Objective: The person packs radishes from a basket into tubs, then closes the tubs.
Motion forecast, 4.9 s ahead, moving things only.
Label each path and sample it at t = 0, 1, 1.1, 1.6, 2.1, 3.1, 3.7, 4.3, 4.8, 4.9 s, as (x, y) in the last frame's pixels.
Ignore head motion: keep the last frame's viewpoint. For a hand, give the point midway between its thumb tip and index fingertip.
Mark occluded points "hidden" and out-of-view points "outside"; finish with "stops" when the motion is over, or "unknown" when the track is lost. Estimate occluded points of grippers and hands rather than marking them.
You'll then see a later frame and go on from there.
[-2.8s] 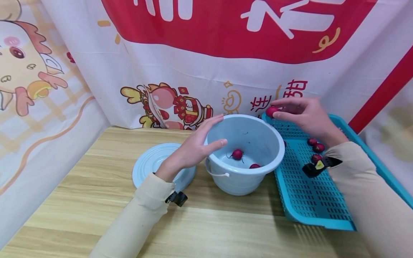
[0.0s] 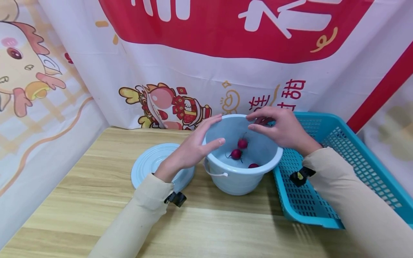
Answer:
red radish: (283, 143) (283, 143) (283, 143) (283, 143) (283, 143) (283, 143) (284, 142) (283, 134) (283, 118) (284, 116)
right hand: (245, 124) (261, 112) (265, 109) (278, 106) (279, 116) (278, 138) (278, 142) (278, 134) (280, 115) (281, 112)

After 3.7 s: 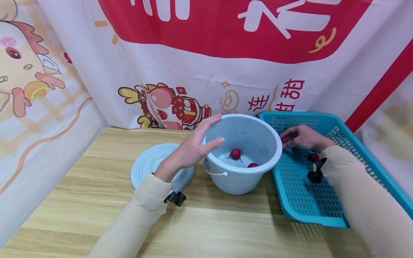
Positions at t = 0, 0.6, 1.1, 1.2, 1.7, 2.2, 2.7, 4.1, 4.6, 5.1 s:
red radish: (283, 142) (282, 134) (283, 118) (284, 116) (282, 110) (274, 110) (262, 116) (252, 121) (251, 124) (251, 125)
right hand: (277, 142) (277, 134) (279, 115) (280, 112) (279, 107) (271, 107) (258, 113) (249, 122) (247, 124) (246, 125)

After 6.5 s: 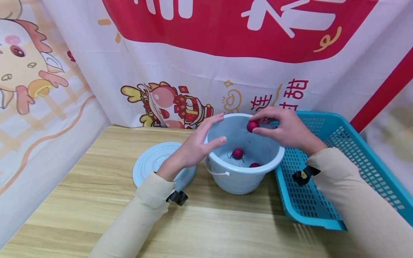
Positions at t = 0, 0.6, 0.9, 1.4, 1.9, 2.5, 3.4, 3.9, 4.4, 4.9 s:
red radish: (253, 126) (253, 161) stops
right hand: (248, 126) (249, 126) (250, 125) (261, 114) (274, 108) (278, 113) (276, 134) (276, 137) stops

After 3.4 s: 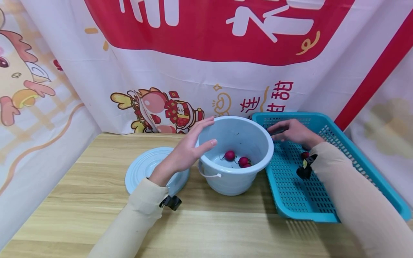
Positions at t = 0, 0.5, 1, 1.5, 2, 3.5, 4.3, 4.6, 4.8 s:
red radish: hidden hidden hidden hidden hidden (271, 121) (273, 109) (268, 109) (262, 110)
right hand: (265, 134) (266, 137) (267, 139) (266, 139) (267, 139) (267, 121) (271, 107) (264, 108) (258, 109)

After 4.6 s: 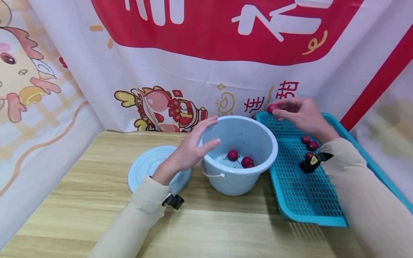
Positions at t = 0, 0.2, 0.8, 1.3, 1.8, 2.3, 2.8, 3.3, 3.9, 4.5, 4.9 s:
red radish: (272, 109) (266, 111) (253, 119) (250, 124) (250, 128) (251, 130) (247, 154) hidden hidden hidden hidden
right hand: (269, 108) (263, 110) (249, 118) (246, 124) (246, 128) (246, 129) (246, 130) (248, 127) (263, 115) (271, 120) (269, 135)

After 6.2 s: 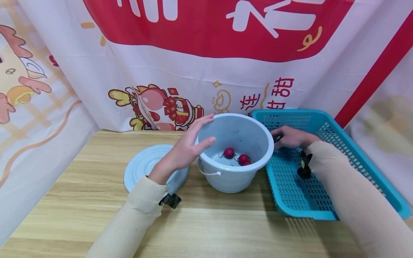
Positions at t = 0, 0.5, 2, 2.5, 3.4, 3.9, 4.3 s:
red radish: hidden hidden (264, 109) (251, 116) (246, 122) stops
right hand: (264, 143) (266, 137) (260, 108) (246, 116) (241, 122) stops

